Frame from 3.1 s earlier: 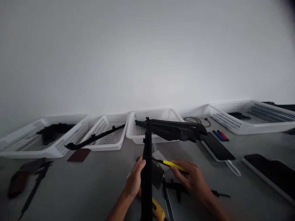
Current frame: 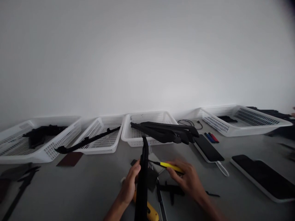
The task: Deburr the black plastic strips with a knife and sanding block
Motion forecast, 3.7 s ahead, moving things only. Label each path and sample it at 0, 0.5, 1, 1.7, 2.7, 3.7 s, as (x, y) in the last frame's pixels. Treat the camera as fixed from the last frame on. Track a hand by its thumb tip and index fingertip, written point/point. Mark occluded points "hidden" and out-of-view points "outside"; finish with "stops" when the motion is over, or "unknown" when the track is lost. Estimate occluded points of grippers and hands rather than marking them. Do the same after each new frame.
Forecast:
long black plastic strip: hidden (143, 191) (143, 193) (143, 197) stops
yellow and black utility knife: (170, 166) (171, 164) (171, 164) (168, 168) (166, 178) (165, 178)
right hand: (166, 166)/(163, 166) (168, 164)/(164, 164) (168, 164)/(165, 163) (166, 169)/(162, 169) (162, 179)/(161, 182) (161, 178)/(159, 181)

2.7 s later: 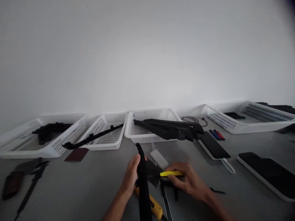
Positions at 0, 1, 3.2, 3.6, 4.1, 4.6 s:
long black plastic strip: (144, 190) (145, 191) (143, 173) (144, 173) (141, 171) (138, 167)
yellow and black utility knife: (170, 174) (169, 173) (170, 167) (171, 166) (168, 174) (166, 177)
left hand: (140, 153)/(145, 162) (139, 153)/(141, 162) (138, 153)/(143, 159) (140, 154)/(142, 162) (138, 153)/(138, 162) (134, 149)/(141, 156)
right hand: (166, 174)/(164, 177) (164, 174)/(163, 177) (167, 168)/(163, 167) (168, 166)/(165, 164) (166, 174)/(162, 173) (163, 178)/(159, 179)

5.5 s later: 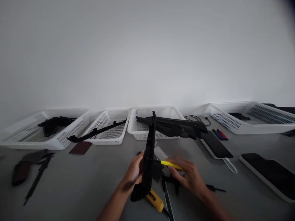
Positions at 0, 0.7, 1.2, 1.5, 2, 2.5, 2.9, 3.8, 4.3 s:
long black plastic strip: (149, 157) (146, 154) (142, 152) (140, 151) (138, 150) (138, 149) (137, 149) (138, 151) (143, 154)
yellow and black utility knife: (171, 165) (171, 168) (171, 175) (171, 175) (170, 176) (166, 176) (172, 168) (179, 155) (180, 155)
right hand: (169, 166)/(164, 163) (168, 168)/(165, 168) (168, 174)/(165, 175) (169, 174)/(166, 176) (167, 175)/(164, 176) (166, 175)/(162, 176) (168, 168)/(166, 169) (183, 161)/(178, 145) (178, 159)/(173, 148)

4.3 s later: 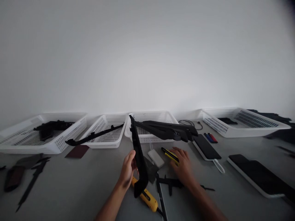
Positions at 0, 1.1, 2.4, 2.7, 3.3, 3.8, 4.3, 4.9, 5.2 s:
long black plastic strip: (139, 156) (144, 168) (150, 183) (150, 183) (148, 183) (148, 183) (146, 183) (151, 183) (150, 183)
white sanding block: (156, 158) (161, 160) (174, 152) (173, 152) (170, 155) (165, 156) (164, 161) (161, 162) (162, 164)
left hand: (136, 150)/(138, 158) (140, 152)/(145, 152) (157, 175)/(156, 160) (156, 175)/(154, 159) (154, 173)/(152, 158) (153, 170)/(152, 156) (151, 165)/(149, 153) (153, 169)/(150, 153) (154, 168)/(151, 153)
right hand: (172, 161)/(168, 151) (163, 166)/(160, 157) (177, 158)/(172, 149) (176, 158)/(172, 150) (172, 161)/(167, 154) (168, 164)/(162, 155) (168, 168)/(161, 160) (166, 170)/(158, 161) (166, 171)/(159, 162)

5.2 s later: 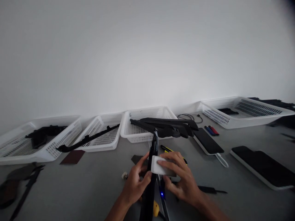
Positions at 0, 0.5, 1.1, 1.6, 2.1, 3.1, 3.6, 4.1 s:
long black plastic strip: (149, 187) (146, 184) (142, 182) (153, 184) (156, 184) (146, 176) stops
white sanding block: (160, 166) (158, 171) (154, 176) (158, 168) (158, 166) (156, 169) (157, 162) (157, 166)
left hand: (152, 171)/(149, 153) (144, 165)/(143, 151) (142, 160)/(141, 154) (150, 166)/(150, 153) (152, 169)/(152, 155) (143, 162)/(148, 156) (142, 163)/(151, 162) (144, 165)/(149, 161)
right hand: (166, 173)/(157, 164) (165, 176)/(153, 168) (163, 180)/(150, 172) (164, 172)/(155, 164) (165, 171)/(154, 164) (164, 176)/(152, 167) (164, 173)/(153, 162) (164, 175)/(152, 165)

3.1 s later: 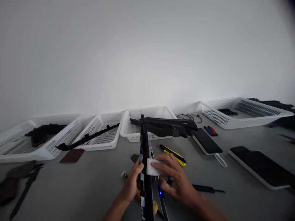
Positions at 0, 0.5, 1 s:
white sanding block: (156, 168) (156, 161) (156, 165)
left hand: (143, 161)/(148, 155) (142, 162)/(151, 161) (143, 163)/(149, 160)

